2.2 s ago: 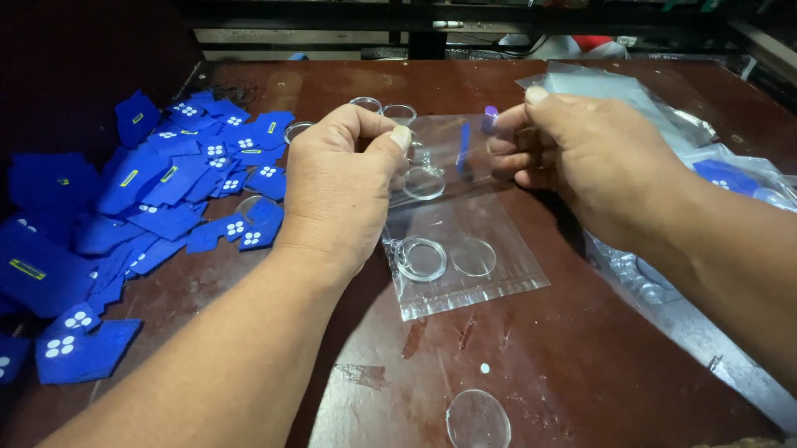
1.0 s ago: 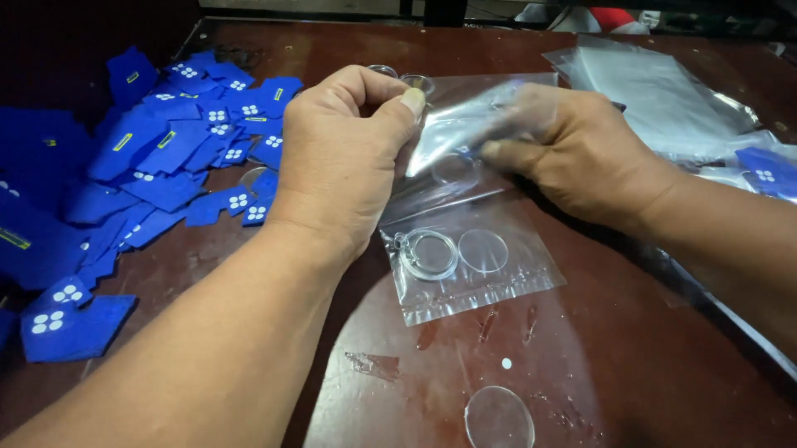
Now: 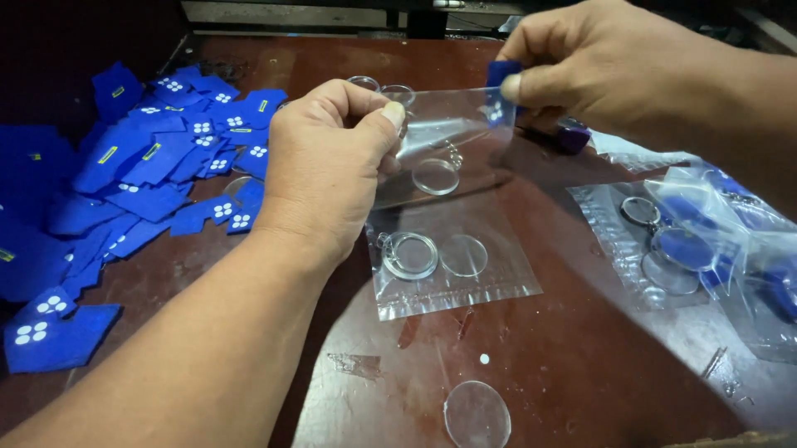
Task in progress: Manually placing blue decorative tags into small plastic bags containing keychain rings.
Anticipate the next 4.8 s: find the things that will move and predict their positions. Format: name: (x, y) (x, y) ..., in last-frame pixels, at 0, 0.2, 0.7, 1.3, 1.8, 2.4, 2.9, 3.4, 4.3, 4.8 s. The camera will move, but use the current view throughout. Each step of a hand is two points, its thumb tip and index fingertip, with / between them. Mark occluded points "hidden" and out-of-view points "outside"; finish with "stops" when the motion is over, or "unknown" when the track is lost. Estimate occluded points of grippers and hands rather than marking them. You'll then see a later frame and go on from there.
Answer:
blue tag with white dots: (501, 92) (529, 28) (486, 136) (481, 156) (477, 151) (473, 148) (492, 131) (480, 145) (484, 157) (485, 167)
left hand: (397, 113)/(391, 128) (400, 111)/(394, 126) (400, 109)/(393, 122) (408, 118)/(404, 137) (404, 119)/(401, 135) (403, 115)/(403, 131) (400, 117)/(401, 129) (398, 116)/(397, 131) (392, 114)/(393, 123) (391, 108)/(391, 119)
right hand: (501, 90)/(498, 100) (499, 73)/(497, 88) (489, 141)/(485, 134) (479, 151)/(473, 160) (474, 145)/(469, 147) (481, 147)/(470, 131) (493, 120)/(490, 122) (475, 144)/(472, 145) (497, 142)/(487, 149) unknown

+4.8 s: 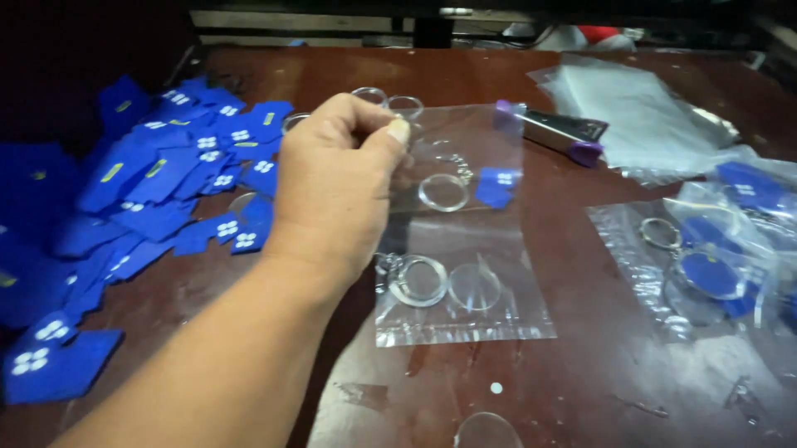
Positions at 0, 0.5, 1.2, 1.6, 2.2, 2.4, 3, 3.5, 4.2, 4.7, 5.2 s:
clear plastic bag with keychain rings: (461, 228) (456, 224) (461, 233) (457, 238) (459, 240) (458, 240) (461, 239) (463, 239) (462, 240) (461, 243) (461, 248)
blue tag with white dots: (497, 187) (492, 183) (517, 150) (544, 45) (475, 118) (478, 135) (479, 126) (489, 113) (488, 120) (511, 85) (488, 126)
left hand: (399, 126)/(399, 137) (401, 134)/(400, 145) (405, 136)/(405, 150) (411, 140)/(409, 157) (412, 143)/(414, 158) (413, 140)/(413, 155) (411, 140)/(412, 155) (409, 141)/(411, 153) (411, 139)/(413, 153) (417, 151)/(413, 160) (413, 140)/(409, 155)

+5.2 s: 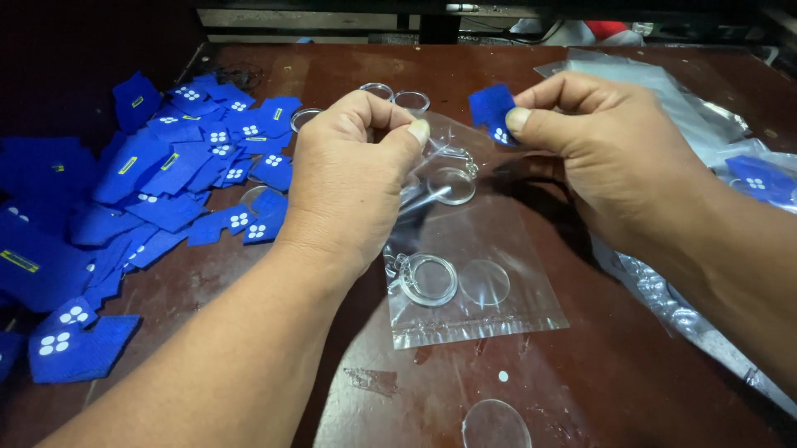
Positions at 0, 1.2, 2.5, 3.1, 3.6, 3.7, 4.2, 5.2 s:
blue tag with white dots: (494, 115) (503, 105) (496, 104) (502, 90) (489, 140) (489, 138) (484, 134) (503, 124)
right hand: (503, 117)/(515, 115) (502, 122)/(511, 116) (509, 119)/(504, 123) (514, 119)/(508, 111) (506, 107)/(496, 86) (511, 113)/(501, 101) (478, 162)/(479, 153) (496, 128)/(520, 131)

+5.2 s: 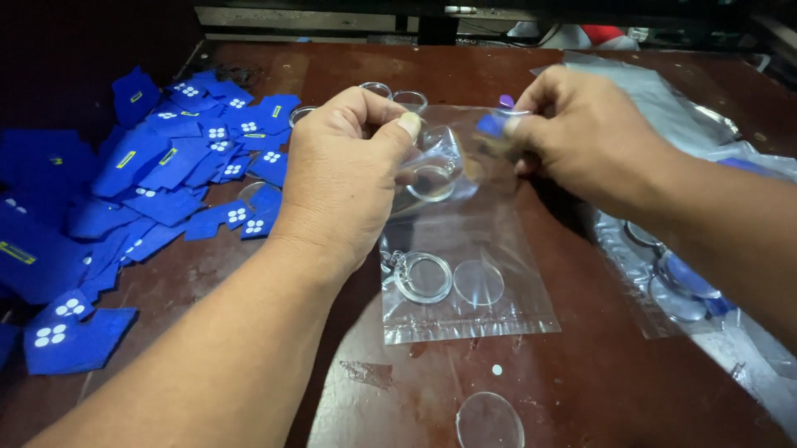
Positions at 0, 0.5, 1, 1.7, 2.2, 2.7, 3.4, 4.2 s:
blue tag with white dots: (498, 124) (512, 57) (493, 99) (494, 88) (484, 108) (506, 71) (494, 73) (502, 72)
right hand: (492, 128)/(515, 131) (518, 51)/(538, 45) (502, 112)/(513, 112) (508, 93)/(520, 100) (501, 115)/(504, 121) (515, 85)/(527, 86) (503, 85)/(512, 92) (506, 93)/(518, 89)

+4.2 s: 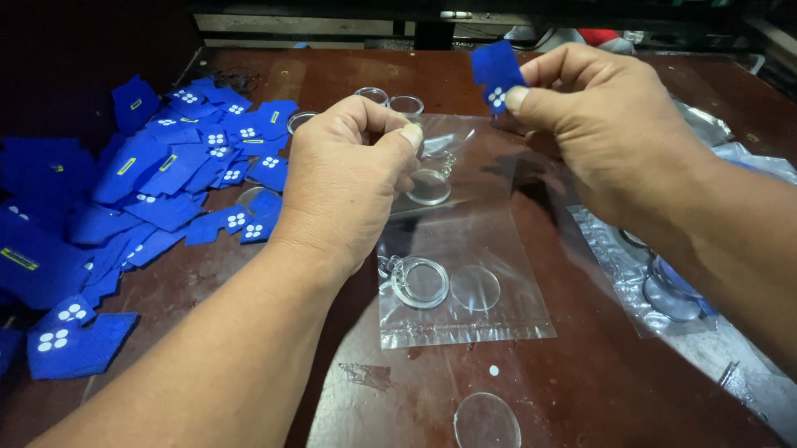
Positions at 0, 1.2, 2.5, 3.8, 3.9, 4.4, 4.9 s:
blue tag with white dots: (497, 77) (488, 74) (488, 106) (483, 94) (482, 97) (477, 112) (476, 126)
right hand: (501, 98)/(512, 93) (496, 98)/(506, 97) (502, 124)/(507, 123) (485, 109)/(484, 120) (482, 110)/(488, 127) (479, 115)/(482, 127) (483, 108)/(471, 60)

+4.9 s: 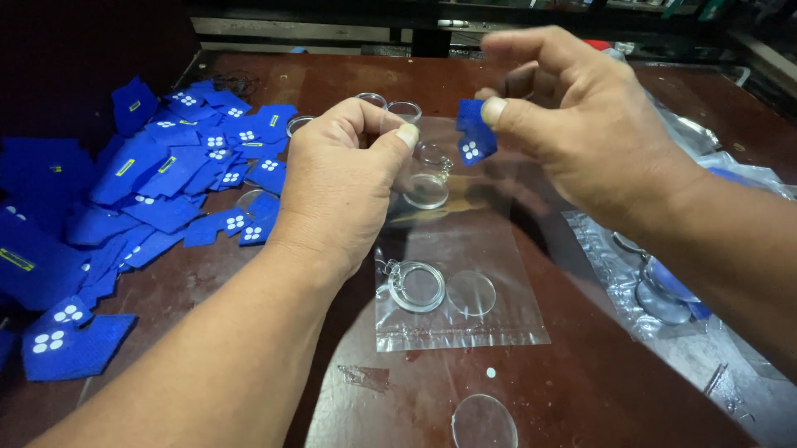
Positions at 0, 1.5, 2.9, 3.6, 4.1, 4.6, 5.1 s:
clear plastic bag with keychain rings: (453, 234) (479, 150) (480, 190) (459, 146) (458, 158) (480, 203) (469, 180)
blue tag with white dots: (474, 132) (531, 99) (511, 178) (492, 135) (493, 153) (519, 202) (488, 211)
left hand: (411, 131)/(407, 145) (449, 152)/(436, 159) (439, 143)/(428, 174) (423, 103)/(422, 114) (426, 105)/(416, 117) (468, 153)/(438, 179) (459, 138)/(445, 162)
right hand: (482, 114)/(470, 67) (513, 44)/(526, 46) (527, 112)/(502, 144) (585, 90)/(512, 121) (557, 101)/(499, 126) (512, 145)/(527, 154) (555, 100)/(507, 143)

